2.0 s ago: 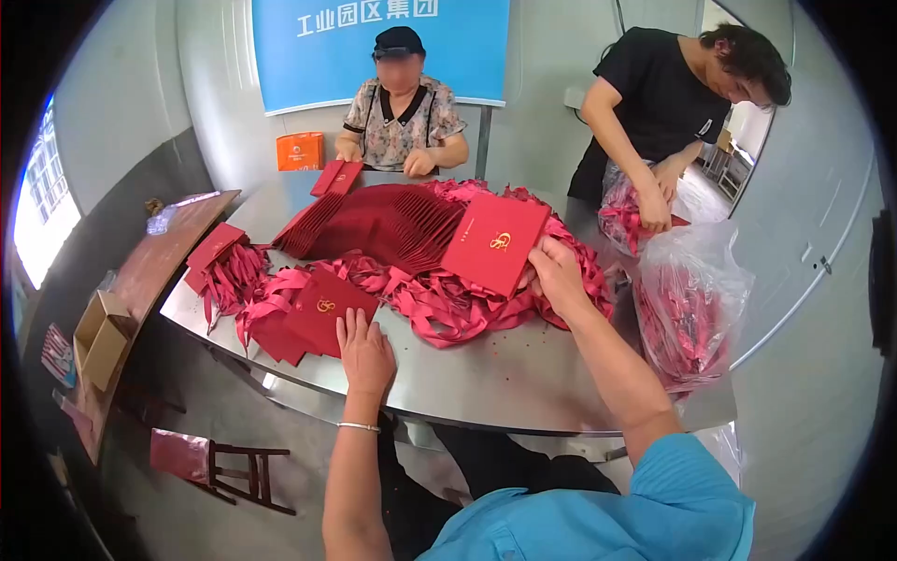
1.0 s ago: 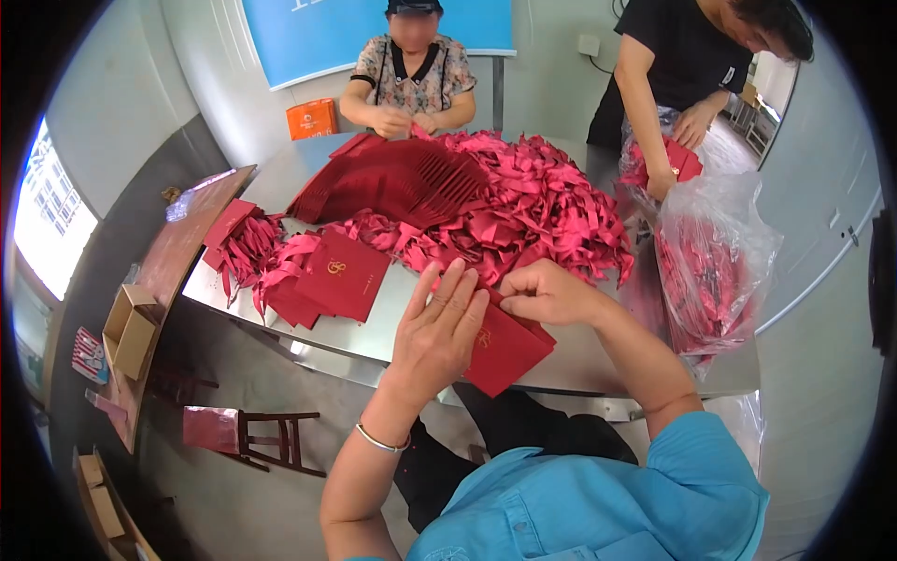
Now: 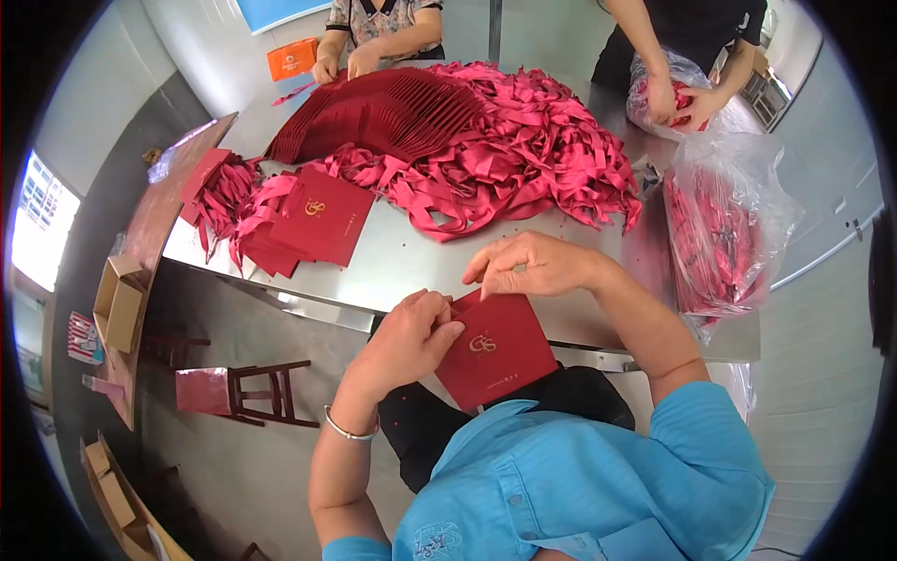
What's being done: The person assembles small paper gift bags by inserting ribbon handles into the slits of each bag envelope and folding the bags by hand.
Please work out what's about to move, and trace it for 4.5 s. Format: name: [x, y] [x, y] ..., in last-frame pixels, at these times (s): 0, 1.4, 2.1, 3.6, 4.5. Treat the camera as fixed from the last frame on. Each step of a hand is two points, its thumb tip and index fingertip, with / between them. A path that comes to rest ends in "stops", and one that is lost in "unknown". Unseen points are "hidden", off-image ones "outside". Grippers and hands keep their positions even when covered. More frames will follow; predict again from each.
red paper gift bag with gold logo: [492, 348] [406, 381] [468, 399] stops
pink satin ribbon handle: hidden hidden hidden [444, 303] [424, 264]
left hand: [455, 326]/[436, 326] [376, 344]/[394, 327] [439, 360]/[442, 355] [441, 375]/[438, 381] [431, 356]/[423, 372]
right hand: [489, 292]/[487, 298] [448, 344]/[439, 337] [469, 344]/[457, 341] [469, 351]/[460, 347] [476, 242]/[481, 236]

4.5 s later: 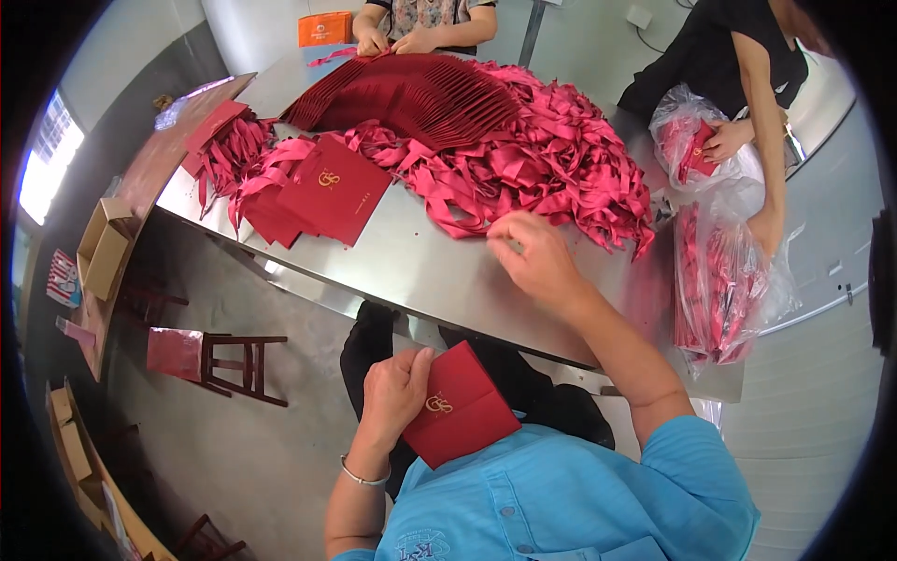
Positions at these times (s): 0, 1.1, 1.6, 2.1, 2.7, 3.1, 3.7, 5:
pink satin ribbon handle: [436, 257] hidden hidden hidden [538, 302] [529, 310] [524, 316] [518, 318]
left hand: [429, 352]/[417, 367] [436, 373]/[432, 369] [431, 375]/[427, 371] [411, 370]/[405, 365] [423, 384]/[439, 374] [425, 388]/[444, 368] [434, 391]/[443, 378] [440, 382]/[435, 382]
right hand: [494, 243]/[498, 238] [546, 183]/[545, 180] [592, 145]/[585, 144] [523, 228]/[525, 224] [454, 352]/[451, 346] [451, 359]/[452, 355] [449, 364]/[449, 360] [445, 361]/[438, 353]

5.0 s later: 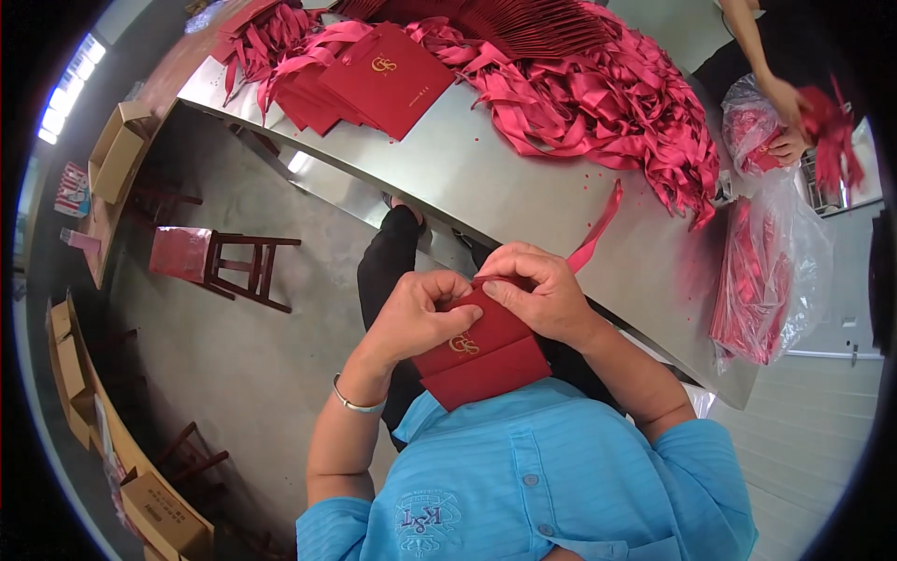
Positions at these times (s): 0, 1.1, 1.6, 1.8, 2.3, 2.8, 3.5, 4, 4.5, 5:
pink satin ribbon handle: [580, 257] [578, 253] [579, 244] [574, 254] [563, 292] [569, 288] [543, 292] [524, 282] [524, 301] [523, 282]
left hand: [477, 310]/[471, 309] [461, 309]/[469, 300] [467, 304]/[475, 295] [467, 301]/[478, 291] [474, 311]/[469, 292] [474, 304]/[471, 290] [485, 319]/[482, 305] [474, 312]/[476, 295] [479, 316]/[482, 302] [473, 302]/[475, 286]
right hand: [488, 287]/[482, 277] [498, 306]/[500, 308] [499, 304]/[491, 302] [490, 294]/[484, 290] [486, 276]/[473, 269] [488, 274]/[464, 269] [479, 298]/[461, 287] [467, 234]/[459, 220] [460, 217]/[462, 202] [551, 250]/[545, 259]

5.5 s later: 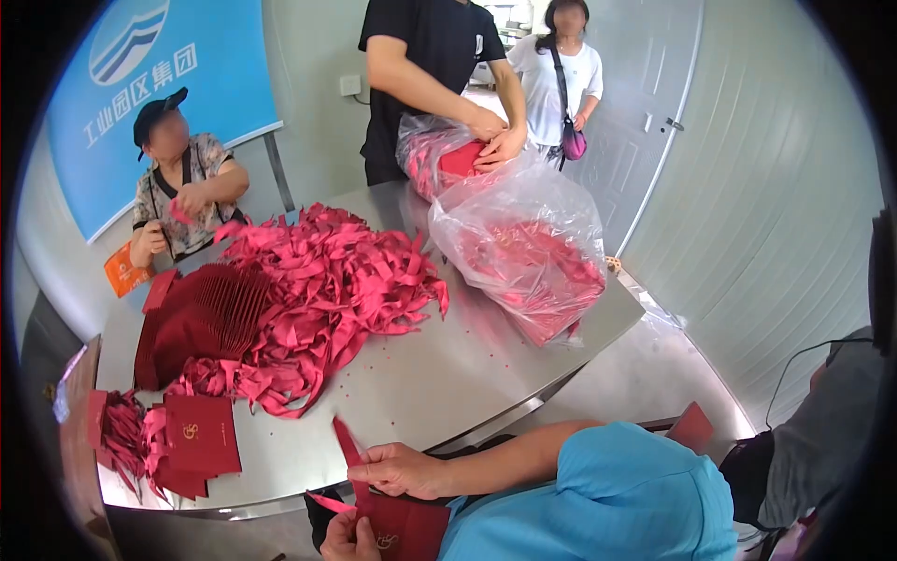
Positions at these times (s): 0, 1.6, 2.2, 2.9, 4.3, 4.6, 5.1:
red paper gift bag with gold logo: [402, 530] [413, 521] [415, 519] [416, 550] [416, 506] stops
pink satin ribbon handle: [355, 468] hidden [338, 504] [347, 519] [363, 465] [360, 468] [362, 478]
left hand: [363, 519]/[360, 512] [361, 516]/[356, 509] [355, 514]/[354, 509] [362, 529]/[355, 524] [371, 505]/[379, 497] [374, 506]/[380, 497] [378, 516]/[378, 505]
right hand: [351, 467]/[358, 477] [343, 518]/[334, 518] [370, 516]/[372, 512] [382, 527]/[380, 521] [389, 469]/[380, 466] [384, 472]/[378, 468] [383, 481]/[378, 475]

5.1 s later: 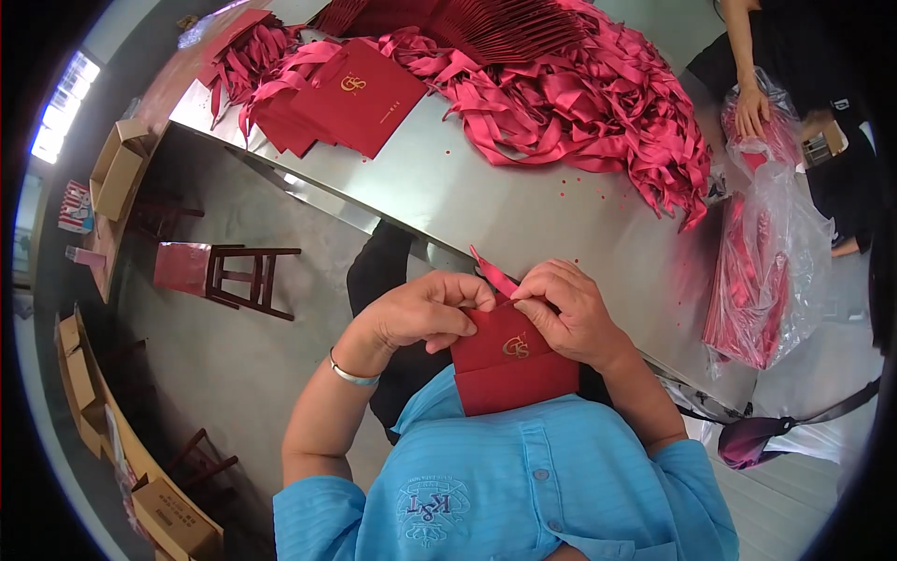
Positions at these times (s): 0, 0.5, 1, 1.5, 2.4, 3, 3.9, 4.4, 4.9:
red paper gift bag with gold logo: [513, 356] [505, 351] [501, 352] [498, 355] [481, 357] [488, 363] [500, 355] [513, 352] [517, 355]
pink satin ribbon handle: [502, 282] [500, 280] [494, 280] [494, 281] [511, 288] [505, 284] [518, 331] [536, 365] [508, 357]
left hand: [472, 329]/[486, 320] [461, 327]/[474, 318] [465, 330]/[478, 321] [470, 323]/[474, 324] [460, 327]/[465, 320] [465, 327]/[471, 320] [460, 326]/[474, 318] [474, 335]/[477, 327] [473, 341]/[477, 331]
right hand: [516, 304]/[522, 296] [519, 298]/[524, 291] [516, 297]/[520, 290] [516, 298]/[520, 291] [493, 326]/[497, 333] [467, 334]/[479, 327] [494, 282]/[484, 273] [497, 321]/[456, 305] [469, 270]/[462, 252]

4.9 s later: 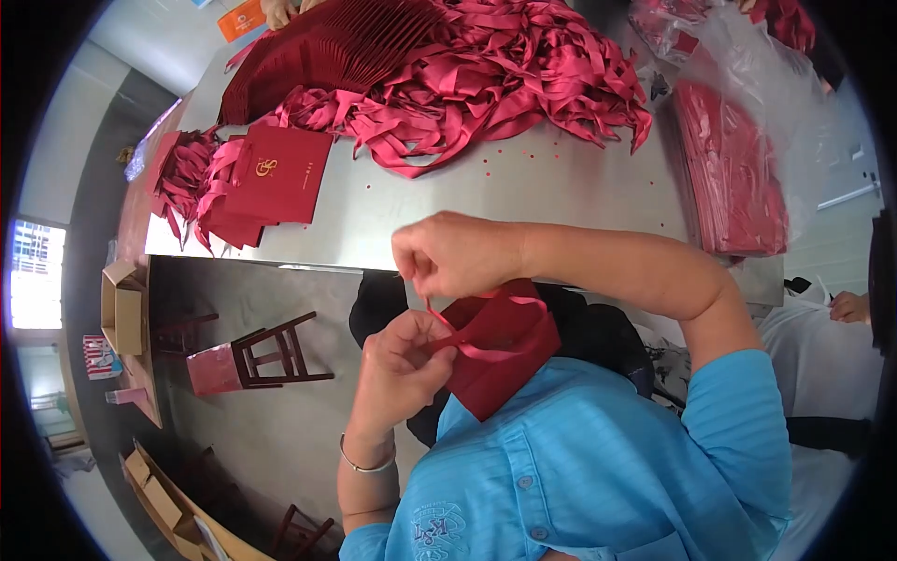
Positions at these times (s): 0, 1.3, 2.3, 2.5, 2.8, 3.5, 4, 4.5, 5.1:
red paper gift bag with gold logo: [498, 349] [499, 272] [513, 264] [513, 267] [511, 263] [516, 271] [522, 277] [508, 280] [515, 277]
pink satin ribbon handle: [498, 352] [472, 222] [484, 197] [485, 192] [482, 191] [495, 204] [500, 215] [483, 219] [485, 214]
left hand: [452, 351]/[449, 342] [440, 248]/[444, 236] [488, 213]/[485, 206] [489, 212]/[483, 209] [490, 212]/[482, 208] [447, 198]/[431, 191] [494, 178]/[449, 179] [465, 161]/[433, 173] [458, 164]/[436, 172]
right hand: [426, 287]/[413, 274] [482, 202]/[490, 196] [470, 169]/[481, 173] [473, 162]/[483, 166] [477, 151]/[485, 155] [531, 246]/[534, 205] [538, 253]/[537, 215] [521, 253]/[523, 213] [528, 253]/[532, 217]

